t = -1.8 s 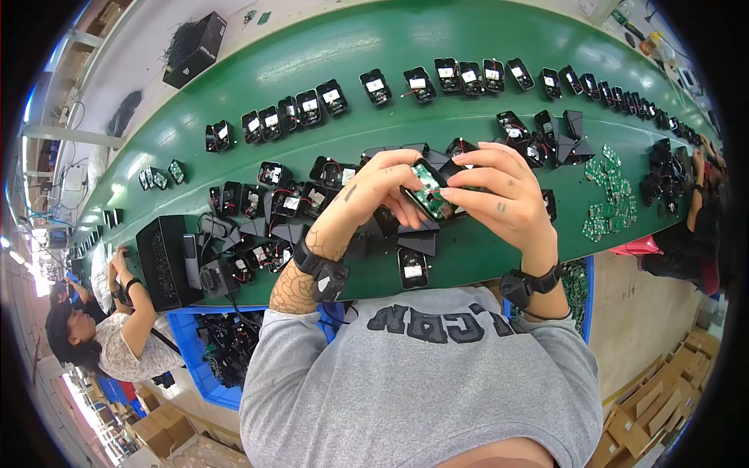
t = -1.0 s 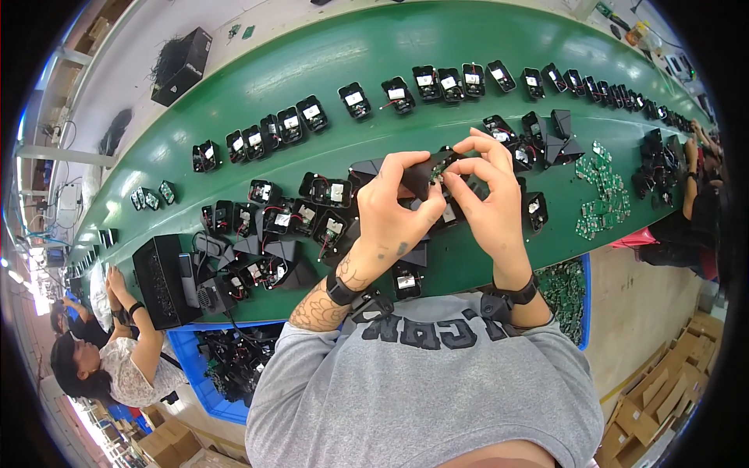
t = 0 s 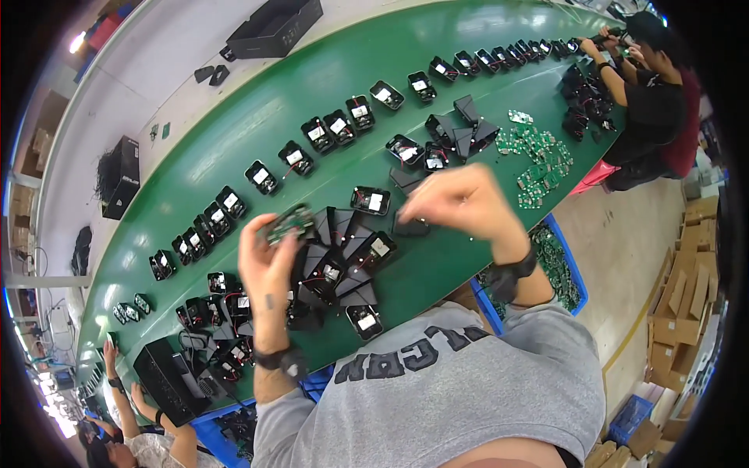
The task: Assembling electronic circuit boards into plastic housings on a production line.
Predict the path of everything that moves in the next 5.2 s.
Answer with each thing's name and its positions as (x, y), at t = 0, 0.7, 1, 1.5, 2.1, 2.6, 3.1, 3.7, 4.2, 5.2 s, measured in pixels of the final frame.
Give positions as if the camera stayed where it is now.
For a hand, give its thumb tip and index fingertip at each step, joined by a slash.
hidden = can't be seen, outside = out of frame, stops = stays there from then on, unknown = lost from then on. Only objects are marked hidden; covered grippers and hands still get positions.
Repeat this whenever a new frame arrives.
black housing with green circuit board: (289, 226) (147, 296) stops
black plastic housing: (156, 267) (156, 267) (156, 267) (145, 274) (326, 230) (348, 235) (356, 238) (366, 236) (372, 233) (383, 223)
green circuit board: hidden hidden hidden hidden (361, 260) (363, 232) (368, 223) (368, 237) (366, 237) (380, 223)
left hand: (290, 236)/(272, 214) (142, 297)/(137, 286) (140, 277)/(132, 269) (148, 273)/(142, 267) (306, 245)/(304, 201) (331, 248)/(325, 201) (343, 254)/(332, 200) (352, 266)/(342, 197) (377, 264)/(346, 193) (389, 243)/(362, 181)
right hand: (425, 220)/(413, 214) (523, 141)/(524, 127) (544, 158)/(546, 147) (561, 168)/(563, 156) (368, 246)/(359, 232) (367, 217)/(360, 202) (373, 207)/(367, 193) (370, 216)/(362, 206) (369, 213)/(366, 206) (382, 221)/(363, 185)

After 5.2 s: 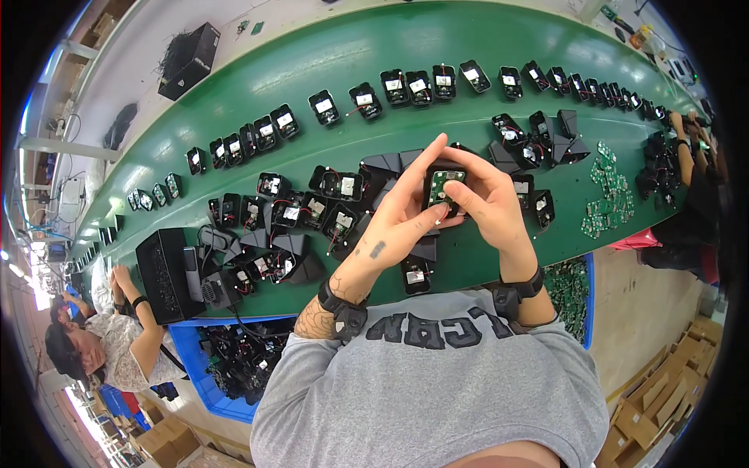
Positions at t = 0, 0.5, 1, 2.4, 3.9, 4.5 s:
black plastic housing: (445, 191) (452, 195) (410, 202) (372, 151) (425, 131) (408, 178)
green circuit board: (445, 190) (451, 191) (410, 183) (394, 144) hidden (409, 174)
left hand: (447, 212)/(441, 142) (453, 215)/(442, 145) (415, 193)/(401, 148) (382, 165)/(360, 103) (410, 148)/(412, 100) (388, 164)/(401, 163)
right hand: (448, 187)/(440, 146) (453, 192)/(445, 151) (439, 175)/(428, 122) (426, 164)/(428, 160) (451, 142)/(445, 126) (445, 190)/(425, 168)

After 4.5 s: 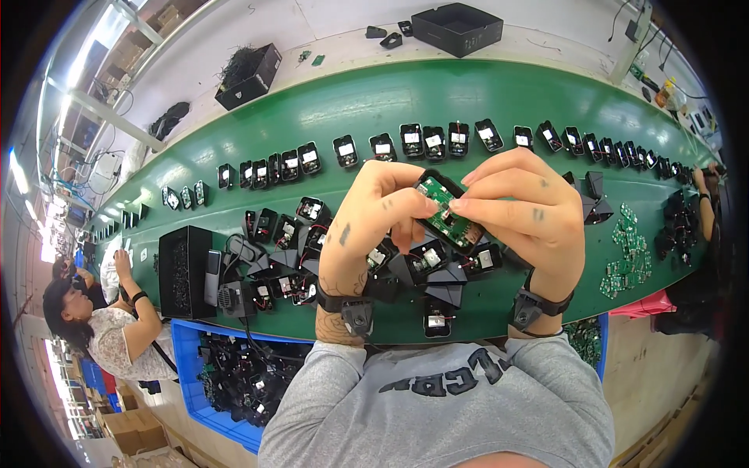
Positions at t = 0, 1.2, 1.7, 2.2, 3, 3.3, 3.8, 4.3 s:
black plastic housing: (448, 211) (435, 162) (387, 123) (271, 147) (199, 189) (190, 194) stops
green circuit board: (447, 211) (446, 164) (403, 117) hidden hidden hidden hidden hidden
bunch of black plastic housings: (309, 158) (309, 158) (309, 158) (309, 158) (309, 158) (309, 158) (273, 162) (320, 152)
left hand: (429, 200)/(439, 203) (426, 182)/(414, 129) (410, 141)/(373, 100) (266, 140)/(260, 135) (197, 176)/(199, 171) (228, 165)/(223, 155) (259, 157)/(244, 160) (318, 147)/(286, 139)
right hand: (479, 228)/(464, 203) (459, 171)/(461, 160) (434, 200)/(414, 126) (567, 232)/(561, 194) (583, 237)/(577, 227) (574, 222)/(567, 212) (577, 257)/(570, 249) (541, 251)/(534, 243)

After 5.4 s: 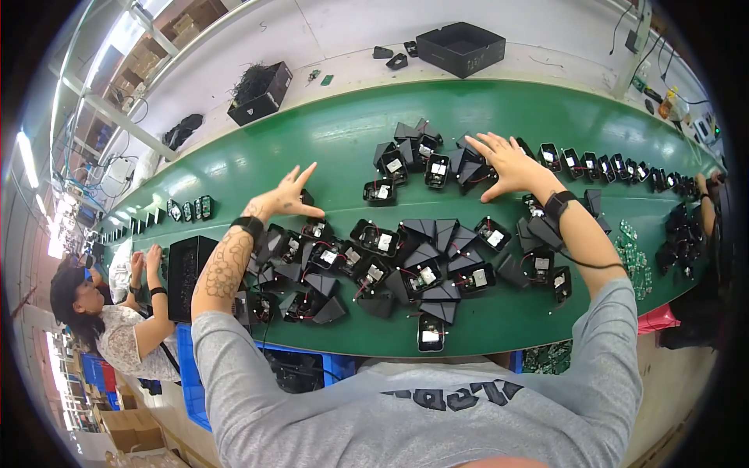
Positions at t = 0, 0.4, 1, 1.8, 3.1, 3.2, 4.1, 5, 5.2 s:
bunch of black plastic housings: (424, 161) (420, 165) (423, 140) (322, 127) hidden hidden hidden hidden hidden
left hand: (327, 214)/(318, 160) (394, 200)/(395, 133) (417, 168)/(416, 127) (308, 171)/(292, 111) (452, 182)/(429, 147) (453, 186)/(440, 156) (442, 192)/(455, 156) (435, 171)/(446, 142) (451, 164)/(459, 133)
right hand: (487, 199)/(470, 137) (457, 187)/(430, 128) (433, 162)/(420, 130) (333, 149)/(301, 110) (557, 298)/(555, 279) (584, 313)/(581, 304) (560, 296)/(562, 291) stops

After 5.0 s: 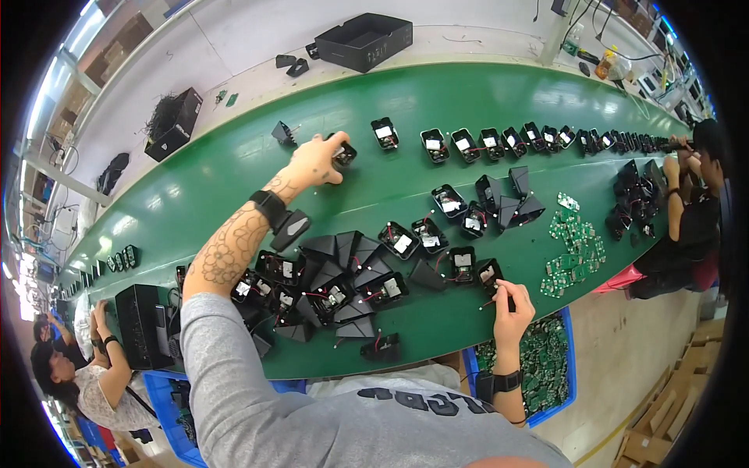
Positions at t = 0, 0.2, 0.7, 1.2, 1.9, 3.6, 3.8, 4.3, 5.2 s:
black plastic housing: (342, 153) (350, 144) (277, 141) (183, 147) hidden hidden hidden hidden hidden
black plastic housing: (385, 133) (385, 133) (396, 130) (201, 162) hidden hidden hidden hidden hidden
black plastic housing: (434, 145) (434, 145) (434, 145) (434, 145) (434, 145) (434, 145) (434, 145) (434, 145) (384, 208)
left hand: (337, 180)/(345, 146) (351, 170)/(356, 135) (379, 150)/(393, 122) (213, 172)/(179, 135) (168, 365)/(145, 370) (143, 455)/(128, 441) outside unknown
right hand: (503, 288)/(500, 282) (504, 288)/(501, 282) (506, 286)/(503, 280) (511, 284)/(508, 276) (513, 279)/(511, 272) (478, 263)/(476, 248) (492, 280)/(492, 265) (450, 166)/(454, 150) (378, 234)/(367, 195)

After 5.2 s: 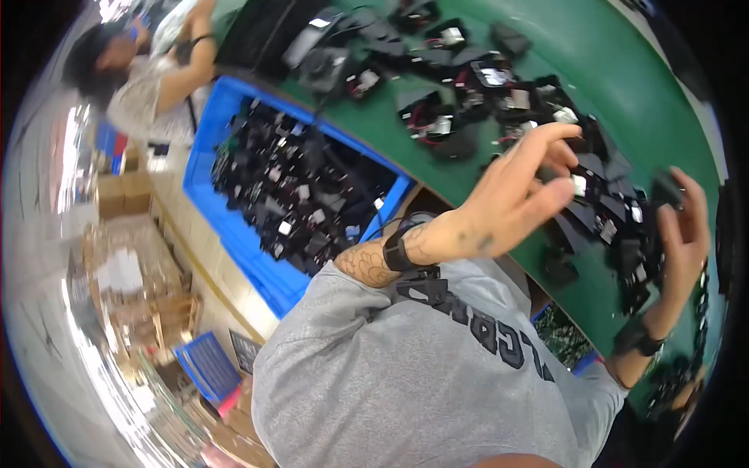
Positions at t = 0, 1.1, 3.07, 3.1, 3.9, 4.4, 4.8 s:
black plastic housing: (667, 191) (610, 240) (601, 242) (600, 243) (601, 252) (600, 264) (593, 274)
green circuit board: hidden hidden (594, 256) (593, 255) (597, 254) (593, 267) (586, 276)
left hand: (548, 210)/(559, 153) (603, 207)/(616, 216) (594, 245)/(603, 207) (594, 244)/(603, 207) (587, 278)/(608, 211) (577, 283)/(612, 223) (575, 288)/(608, 239)
right hand: (663, 206)/(676, 175) (638, 347)/(645, 355) (602, 259)/(615, 249) (601, 258)/(615, 247) (607, 255)/(621, 251) (594, 266)/(617, 237) (591, 271)/(615, 264)

